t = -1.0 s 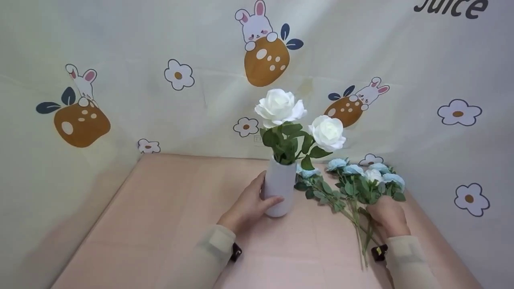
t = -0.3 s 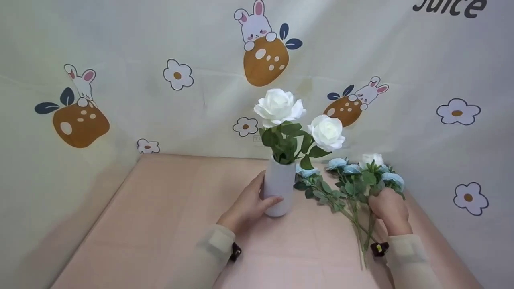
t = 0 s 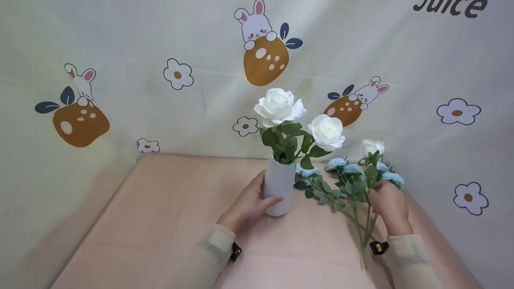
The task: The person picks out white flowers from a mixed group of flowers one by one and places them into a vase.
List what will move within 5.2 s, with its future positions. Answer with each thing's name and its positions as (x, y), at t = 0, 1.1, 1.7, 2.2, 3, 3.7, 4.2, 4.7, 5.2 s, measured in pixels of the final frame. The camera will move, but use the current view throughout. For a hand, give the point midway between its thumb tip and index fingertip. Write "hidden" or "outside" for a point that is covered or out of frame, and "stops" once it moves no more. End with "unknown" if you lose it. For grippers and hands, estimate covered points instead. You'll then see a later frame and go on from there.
white rose with leafy stem: (373, 158) (369, 140) (373, 135) (379, 134) (371, 137) (334, 145) (364, 120) (356, 122) (322, 114)
right hand: (370, 191) (361, 172) (357, 170) (359, 171) (348, 178) (319, 181) (317, 151) (308, 143) (295, 144)

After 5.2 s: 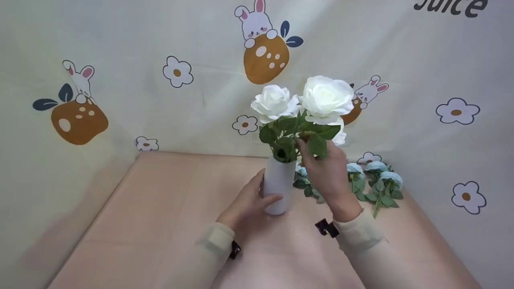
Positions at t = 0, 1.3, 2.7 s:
white rose with leafy stem: (323, 112) (289, 138) (289, 139)
right hand: (295, 143) (293, 155) (289, 162)

